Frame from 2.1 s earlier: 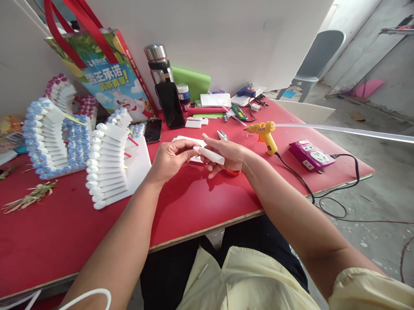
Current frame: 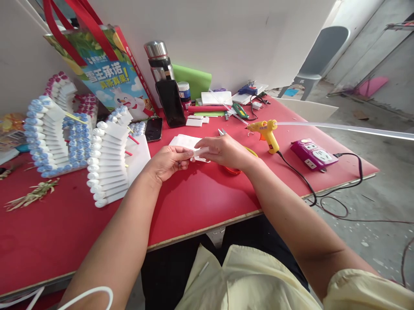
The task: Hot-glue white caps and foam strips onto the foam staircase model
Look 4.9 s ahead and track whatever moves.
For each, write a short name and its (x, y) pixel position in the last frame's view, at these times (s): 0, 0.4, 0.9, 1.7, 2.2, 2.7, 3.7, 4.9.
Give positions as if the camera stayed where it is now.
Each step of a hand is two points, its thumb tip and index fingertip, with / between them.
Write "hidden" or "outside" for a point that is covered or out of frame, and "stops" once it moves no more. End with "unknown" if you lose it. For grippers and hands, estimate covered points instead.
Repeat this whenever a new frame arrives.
left hand: (197, 155)/(195, 155) (198, 156)/(196, 157) (197, 154)/(195, 156) (201, 152)/(200, 152) (198, 145)/(197, 147) (201, 147)/(201, 145) (200, 145)/(199, 146) (205, 151)/(200, 143)
right hand: (202, 155)/(197, 150) (201, 151)/(200, 155) (204, 154)/(197, 155) (194, 148)/(198, 157) (197, 145)/(200, 157) (198, 142)/(202, 150) (197, 139)/(201, 149) (200, 150)/(203, 154)

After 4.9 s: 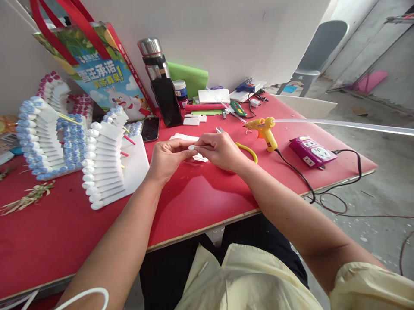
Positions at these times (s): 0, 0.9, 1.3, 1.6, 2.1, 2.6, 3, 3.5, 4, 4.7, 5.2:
left hand: (201, 151)/(197, 143) (201, 148)/(202, 142) (199, 147)/(200, 144) (199, 147)/(198, 144) (201, 149)/(204, 142) (200, 148)/(199, 145) (201, 150)/(203, 143) (198, 146)/(199, 146) (196, 152)/(197, 158) (198, 153)/(196, 160) (202, 152)/(200, 155)
right hand: (196, 149)/(199, 154) (194, 146)/(200, 151) (199, 145)/(202, 150) (199, 147)/(200, 152) (197, 146)/(200, 149) (198, 148)/(199, 151) (200, 148)/(200, 152) (196, 149)/(194, 138) (202, 153)/(197, 150) (200, 135)/(205, 141) (201, 152)/(199, 153)

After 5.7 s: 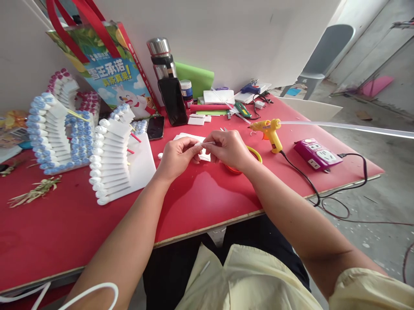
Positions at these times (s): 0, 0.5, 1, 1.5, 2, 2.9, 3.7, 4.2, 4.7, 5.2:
small white foam strip: (201, 145) (200, 146) (200, 146) (200, 139) (201, 142) (204, 157) (209, 141) (208, 142) (206, 146) (203, 146)
left hand: (207, 145)/(203, 151) (208, 147)/(204, 147) (208, 149)/(203, 148) (202, 142)/(201, 147) (200, 148)/(202, 149) (204, 157)/(204, 158) (203, 146)/(206, 140) (201, 150)/(210, 142) (203, 150)/(209, 143) (207, 147)/(210, 142)
right hand: (206, 145)/(207, 150) (205, 146)/(204, 151) (202, 147)/(202, 151) (213, 118)/(211, 137) (208, 139)/(205, 139) (212, 155)/(208, 155) (210, 122)/(210, 147) (205, 140)/(212, 145) (206, 145)/(211, 147) (203, 145)/(210, 149)

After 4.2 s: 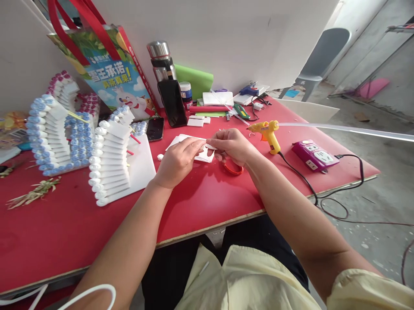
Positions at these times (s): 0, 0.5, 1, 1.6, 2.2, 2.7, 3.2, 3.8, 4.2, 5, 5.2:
small white foam strip: (206, 144) (205, 147) (202, 147) (198, 149) (199, 158) (199, 162) (200, 165) (200, 167) (203, 149) (202, 153) (201, 153)
left hand: (200, 152)/(209, 144) (202, 151)/(208, 145) (206, 148)/(209, 144) (202, 148)/(204, 146) (203, 159)/(203, 159) (202, 162)/(204, 163) (203, 164)/(203, 168) (203, 165)/(204, 168) (202, 154)/(201, 154) (210, 153)/(207, 155) (209, 152)/(205, 152)
right hand: (204, 142)/(211, 147) (205, 146)/(210, 149) (202, 147)/(208, 151) (208, 152)/(200, 146) (204, 156)/(199, 157) (204, 157)/(203, 162) (206, 162)/(204, 165) (211, 162)/(204, 167) (211, 143)/(205, 141) (208, 153)/(210, 160) (207, 150)/(207, 157)

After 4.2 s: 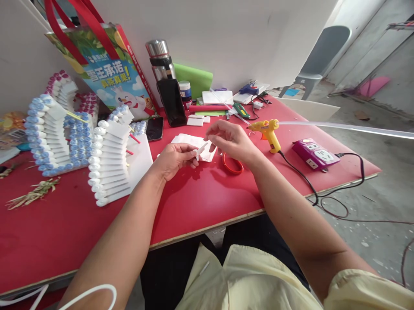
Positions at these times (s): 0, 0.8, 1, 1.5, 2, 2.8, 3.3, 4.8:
left hand: (202, 154)/(201, 153) (210, 152)/(207, 154) (209, 151)/(205, 152) (207, 150)/(204, 151) (203, 147)/(202, 144) (206, 149)/(199, 148) (206, 149)/(206, 144) (197, 142)/(200, 144)
right hand: (211, 142)/(205, 140) (208, 152)/(210, 159) (207, 149)/(207, 157) (208, 151)/(205, 156) (202, 142)/(202, 150) (203, 147)/(203, 150) (202, 147)/(204, 150) (261, 141)/(268, 144)

